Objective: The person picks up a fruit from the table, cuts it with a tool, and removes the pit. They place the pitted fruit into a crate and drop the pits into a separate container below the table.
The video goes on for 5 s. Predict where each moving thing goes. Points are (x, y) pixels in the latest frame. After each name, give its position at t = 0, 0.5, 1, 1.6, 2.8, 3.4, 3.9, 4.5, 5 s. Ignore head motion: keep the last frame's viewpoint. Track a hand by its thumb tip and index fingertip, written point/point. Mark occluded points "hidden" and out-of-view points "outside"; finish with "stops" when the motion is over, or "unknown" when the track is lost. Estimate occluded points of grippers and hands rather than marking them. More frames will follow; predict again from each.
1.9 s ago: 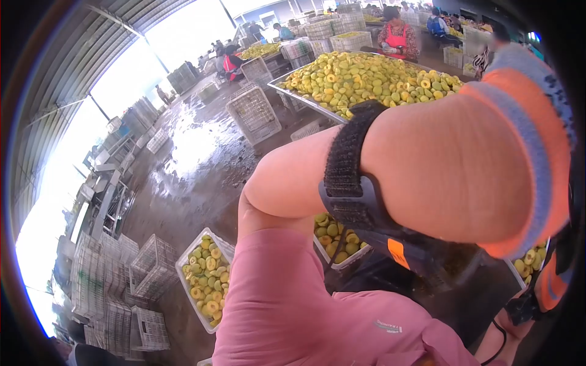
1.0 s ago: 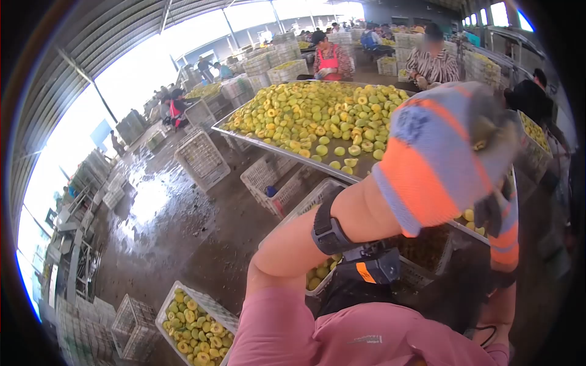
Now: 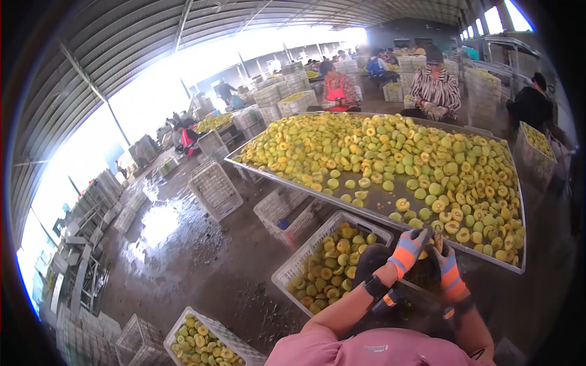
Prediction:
wooden-handled pitting tool: (439, 242) (425, 248) (425, 247) (423, 249) (451, 268) (420, 258) (430, 265) (457, 267) (448, 278)
yellow-green peach half: (430, 240) (417, 244) (407, 241) (417, 250) (405, 241) (418, 247) (423, 252) (343, 263) (302, 279)
left hand: (425, 231)/(428, 233) (408, 238)/(412, 235) (397, 228)/(407, 227) (409, 232)/(411, 232) (393, 224)/(407, 229) (416, 236)/(420, 236) (427, 247)/(430, 244) (341, 257)/(339, 254) (311, 287)/(306, 283)
right hand: (429, 248)/(428, 242) (419, 256)/(416, 248) (422, 257)/(422, 246) (421, 257)/(420, 244) (445, 273)/(443, 276) (418, 265)/(419, 261) (426, 275)/(422, 278) (452, 273)/(449, 276) (445, 282)/(442, 285)

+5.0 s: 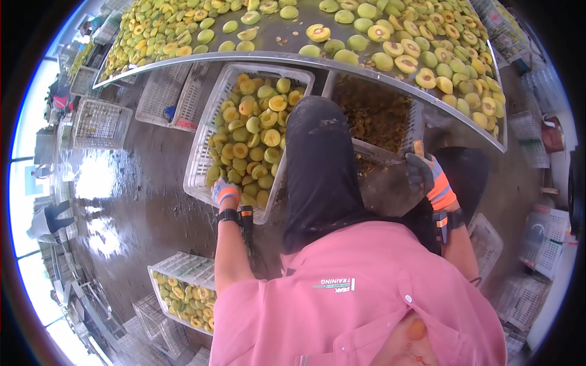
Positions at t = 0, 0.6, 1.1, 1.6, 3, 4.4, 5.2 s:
wooden-handled pitting tool: (418, 148) (428, 132) (422, 142) (422, 138) (466, 102) (417, 90) (425, 95)
yellow-green peach half: (426, 79) (426, 79) (426, 79) (426, 79) (440, 85) (400, 80) (414, 77)
left hand: (229, 179)/(222, 177) (373, 78)/(376, 71) (254, 110)/(247, 105) (266, 109)/(263, 109) (455, 87)/(452, 82) (414, 73)/(411, 61) (429, 77)/(429, 65)
right hand: (414, 155)/(411, 158) (419, 139)/(416, 139) (414, 147)/(413, 148) (416, 146)/(414, 142) (461, 105)/(455, 102) (415, 99)/(413, 96) (421, 96)/(413, 95)

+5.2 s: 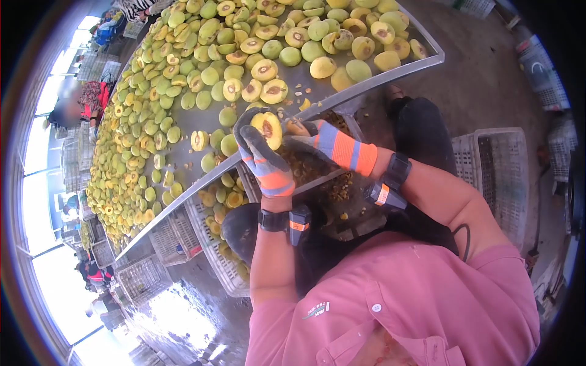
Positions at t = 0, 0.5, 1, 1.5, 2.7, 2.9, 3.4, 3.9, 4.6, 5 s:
wooden-handled pitting tool: (295, 127) (287, 122) (285, 138) (288, 145) (303, 151) (305, 150) (308, 159) (330, 165) (337, 152) (341, 149)
yellow-green peach half: (266, 130) (272, 141) (264, 137) (272, 139) (278, 147) (280, 144) hidden hidden (237, 203) (236, 253)
left hand: (267, 129)/(258, 113) (261, 133)/(263, 119) (263, 133)/(255, 121) (257, 130)/(263, 123) (286, 140)/(288, 128) (291, 137)/(290, 127) (285, 153)/(282, 142) (300, 159)/(308, 150) (246, 195)/(232, 190) (232, 249)/(228, 245)
right hand: (288, 140)/(288, 137) (287, 139)/(299, 135) (286, 154)/(289, 144) (286, 161)/(285, 156) (313, 167)/(318, 165) (316, 170)/(317, 169) (314, 180)/(301, 170) (337, 177)/(321, 171) (337, 162)/(340, 164) (341, 150)/(340, 160)

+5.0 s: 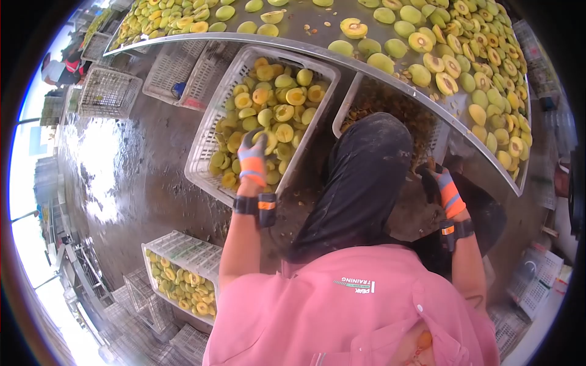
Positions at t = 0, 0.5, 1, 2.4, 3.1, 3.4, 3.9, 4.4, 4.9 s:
wooden-handled pitting tool: (431, 164) (425, 169) (421, 169) (411, 166) (441, 145) (458, 146) (460, 147) (473, 141) (455, 135)
yellow-green peach half: (265, 142) (279, 142) (225, 150) (222, 165) hidden hidden hidden hidden hidden
yellow-green peach half: (420, 75) (420, 75) (420, 75) (420, 75) (420, 75) (420, 75) (425, 74) (438, 100) (444, 120)
left hand: (268, 135)/(265, 127) (279, 139)/(275, 130) (225, 150)/(221, 146) (236, 175)/(228, 168) (277, 18)/(280, 12) (454, 66)/(451, 64) (436, 86)/(430, 59) (458, 90)/(455, 85) (461, 115)/(459, 109)
right hand: (432, 164)/(421, 168) (409, 171)/(413, 175) (406, 172)/(409, 175) (406, 175)/(409, 176) (433, 154)/(435, 147) (449, 151)/(448, 145) (456, 154)/(454, 147) (466, 148)/(463, 137) (451, 144)/(449, 138)

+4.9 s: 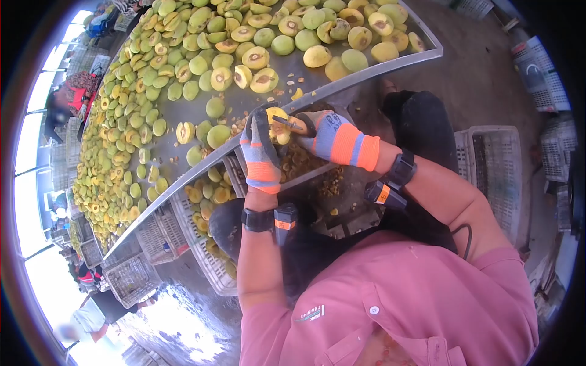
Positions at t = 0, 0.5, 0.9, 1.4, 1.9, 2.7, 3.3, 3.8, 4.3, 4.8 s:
wooden-handled pitting tool: (295, 124) (297, 136) (305, 144) (313, 112) (313, 104) (304, 146) (294, 160) (279, 156) (283, 133) (280, 146)
yellow-green peach half: (277, 125) (281, 123) (289, 127) (256, 120) (284, 106) (178, 209) hidden hidden hidden hidden
left hand: (266, 119)/(267, 108) (267, 114)/(275, 111) (280, 118)/(286, 108) (255, 122)/(250, 103) (278, 124)/(271, 109) (164, 221)/(161, 209) (208, 270)/(205, 267) (182, 170)/(179, 162) (242, 134)/(239, 128) (250, 131)/(258, 124)
right hand: (297, 139)/(298, 130) (298, 153)/(297, 148) (312, 160)/(312, 171) (307, 134)/(312, 129) (307, 119)/(305, 115) (310, 158)/(309, 148) (298, 173)/(301, 164) (281, 171)/(278, 166) (282, 151)/(275, 141) (274, 161)/(265, 150)

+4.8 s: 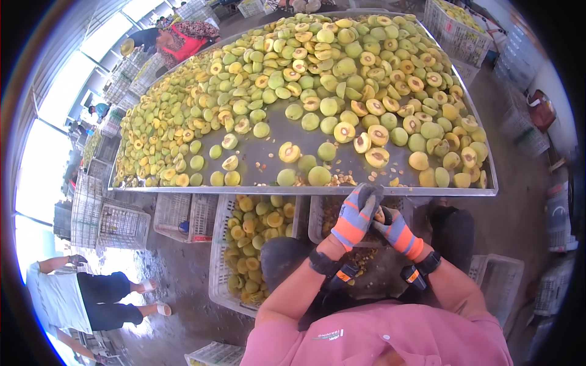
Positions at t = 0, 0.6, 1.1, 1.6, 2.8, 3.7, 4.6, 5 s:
wooden-handled pitting tool: (379, 215) (390, 203) (384, 200) (386, 206) (392, 215) (384, 209) (369, 213) (359, 222)
yellow peach half with blemish: hidden hidden hidden hidden hidden (257, 156) (291, 208) (333, 234)
left hand: (374, 195)/(380, 194) (289, 83)/(279, 75) (288, 89)/(284, 79) (278, 121)/(278, 116) (341, 131)/(338, 118) (262, 159)/(252, 150) (292, 215)/(283, 184) (331, 243)/(320, 204)
right hand: (370, 223)/(366, 212) (384, 214)/(379, 210) (380, 209)/(374, 204) (381, 216)/(378, 211) (388, 226)/(383, 218) (378, 220)/(377, 216) (363, 226)/(356, 224) (350, 233)/(358, 247)

